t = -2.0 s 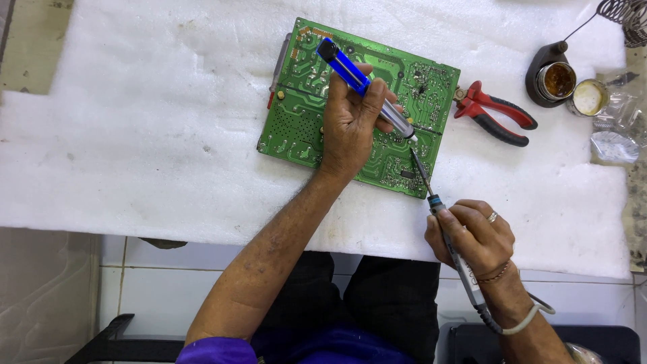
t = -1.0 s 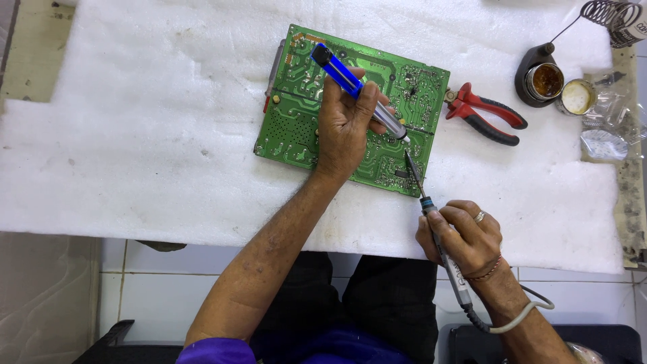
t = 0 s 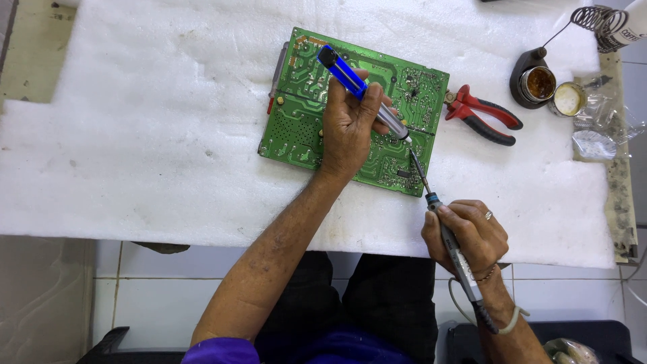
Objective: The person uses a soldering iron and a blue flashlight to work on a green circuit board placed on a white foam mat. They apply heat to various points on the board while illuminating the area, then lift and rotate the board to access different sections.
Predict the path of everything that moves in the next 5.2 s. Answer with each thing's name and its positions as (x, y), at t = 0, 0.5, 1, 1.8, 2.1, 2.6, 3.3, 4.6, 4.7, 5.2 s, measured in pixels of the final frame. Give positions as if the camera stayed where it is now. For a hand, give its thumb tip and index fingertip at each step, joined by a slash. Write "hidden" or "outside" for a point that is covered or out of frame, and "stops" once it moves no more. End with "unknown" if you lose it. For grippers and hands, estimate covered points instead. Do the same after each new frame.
grey soldering iron: (448, 237) (508, 179) (506, 144) (500, 192) (504, 181) (503, 187) (492, 199) (482, 208) (480, 211) (456, 224)
right hand: (430, 210)/(436, 212) (485, 166)/(496, 182) (486, 136)/(499, 147) (480, 180)/(486, 187) (485, 168)/(492, 181) (486, 173)/(491, 184) (472, 182)/(480, 190) (463, 189)/(473, 197) (461, 191)/(470, 199) (440, 203)/(446, 206)

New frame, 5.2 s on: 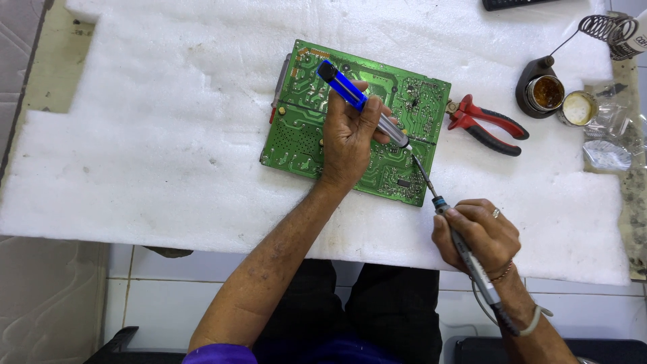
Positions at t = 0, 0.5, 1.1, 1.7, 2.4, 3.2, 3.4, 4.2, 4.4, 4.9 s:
grey soldering iron: (456, 236) (455, 238) (447, 240) (427, 243) (433, 242) (540, 155) (524, 159) (511, 160) stops
left hand: (372, 101)/(365, 86) (370, 101)/(365, 86) (371, 101)/(365, 86) (371, 101)/(364, 85) (370, 102)/(363, 87) (358, 96)/(356, 85) (357, 101)/(353, 89) (367, 104)/(360, 89) stops
right hand: (440, 214)/(446, 217) (437, 214)/(444, 217) (430, 216)/(436, 219) (417, 216)/(419, 219) (421, 214)/(425, 219) (518, 142)/(527, 157) (500, 148)/(507, 157) (492, 150)/(499, 160) stops

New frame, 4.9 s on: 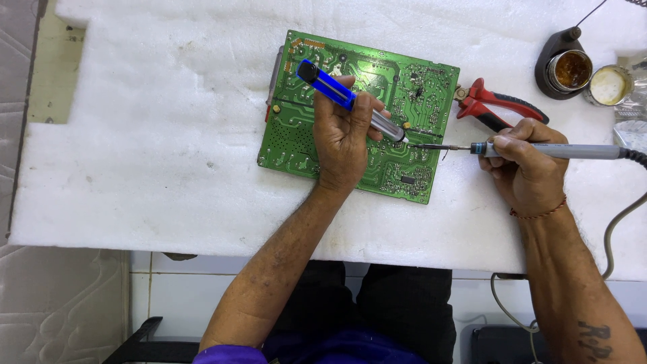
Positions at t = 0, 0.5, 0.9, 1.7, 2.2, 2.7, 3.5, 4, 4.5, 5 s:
grey soldering iron: (522, 150) (523, 152) (524, 153) (456, 239) (443, 239) (501, 213) (510, 195) (500, 213) (502, 212) (507, 203)
right hand: (499, 138)/(512, 153) (501, 140)/(510, 153) (502, 142)/(509, 154) (437, 212)/(442, 215) (431, 220)/(431, 221) (478, 193)/(489, 197) (492, 178)/(496, 188) (477, 191)/(490, 197) (479, 189)/(491, 195) (484, 185)/(493, 191)

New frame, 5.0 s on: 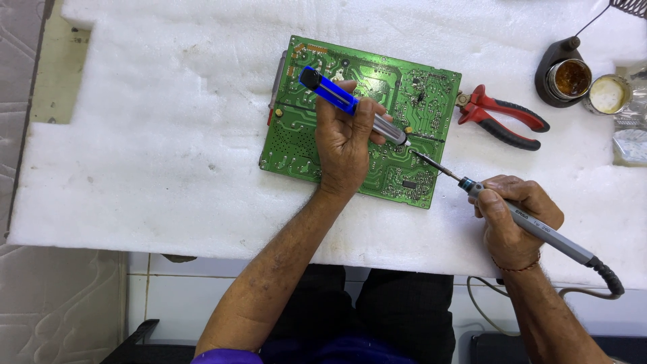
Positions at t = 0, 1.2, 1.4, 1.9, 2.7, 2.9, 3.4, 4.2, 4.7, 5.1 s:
blue and silver desoldering pump: (356, 106) (355, 106) (355, 106) (357, 107) (334, 105) (325, 90) (374, 78) (399, 94) (434, 108) (340, 86)
grey soldering iron: (506, 208) (507, 206) (508, 202) (519, 184) (517, 189) stops
left hand: (364, 105)/(355, 87) (363, 104)/(354, 88) (364, 104)/(355, 87) (366, 105)/(357, 88) (299, 62)/(350, 96) (283, 15)/(336, 89) (378, 48)/(388, 55) (420, 93)/(411, 84) (457, 126)/(445, 101) (334, 70)/(347, 69)
right hand: (484, 190)/(493, 197) (483, 190)/(493, 197) (490, 186)/(495, 196) (496, 168)/(509, 187) (494, 173)/(500, 187) (496, 175)/(502, 189) (498, 174)/(505, 187) (498, 176)/(508, 185) (501, 176)/(509, 186) (504, 178)/(510, 187)

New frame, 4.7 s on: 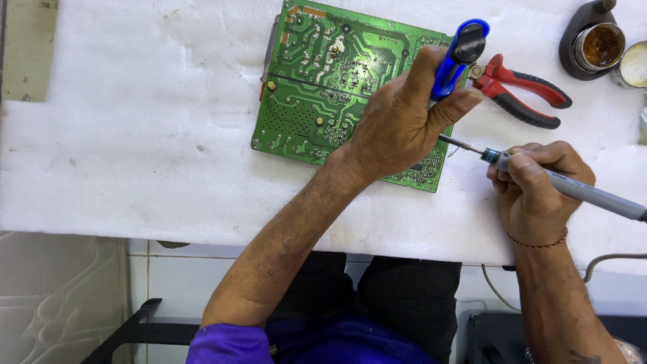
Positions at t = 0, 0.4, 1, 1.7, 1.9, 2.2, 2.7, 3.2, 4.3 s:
blue and silver desoldering pump: (445, 81) (337, 55) (336, 58) (339, 60) (338, 59) (338, 59) (339, 59) (338, 61) (402, 92)
grey soldering iron: (536, 174) (534, 176) (531, 175) (508, 210) (512, 208) (511, 205) (550, 193) (587, 165) (593, 165)
left hand: (471, 102)/(458, 72) (330, 35)/(346, 35) (335, 43)/(345, 42) (336, 45)/(346, 44) (338, 44)/(347, 44) (336, 45)/(346, 44) (337, 42)/(347, 40) (334, 41)/(346, 43) (428, 97)/(425, 93)
right hand: (515, 157)/(523, 169) (517, 160)/(524, 170) (512, 162)/(520, 170) (485, 187)/(496, 186) (487, 185)/(500, 188) (487, 180)/(498, 185) (532, 169)/(541, 171) (583, 143)/(579, 150) (583, 140)/(577, 154)

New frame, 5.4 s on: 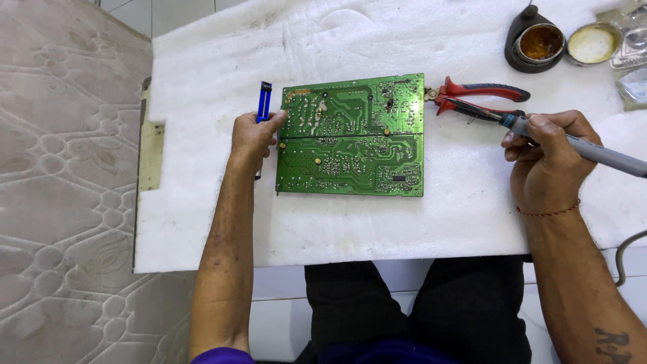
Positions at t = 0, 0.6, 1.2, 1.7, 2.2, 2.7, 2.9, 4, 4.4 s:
green circuit board: (350, 135) (353, 137) (333, 109) (337, 136) (307, 129) (344, 155) (348, 154) (360, 159) (360, 159)
blue and silver desoldering pump: (262, 128) (265, 147) (240, 109) (337, 63) (204, 161) (250, 181) (259, 179) (262, 102) (256, 107)
grey soldering iron: (556, 139) (559, 137) (578, 135) (580, 133) (577, 130) (558, 132) (552, 134) (523, 180) (515, 179)
left hand: (284, 113)/(279, 121) (295, 142)/(275, 147) (290, 102)/(266, 97) (344, 87)/(349, 80) (235, 141)/(217, 142) (282, 170)/(264, 177) (287, 172)/(267, 182) (294, 108)/(272, 107) (279, 113)/(263, 119)
right hand: (536, 120)/(537, 132) (542, 121)/(543, 130) (565, 120)/(564, 140) (567, 117)/(569, 138) (565, 115)/(567, 134) (548, 119)/(552, 136) (538, 122)/(545, 133) (507, 165)/(508, 181) (499, 169)/(503, 181)

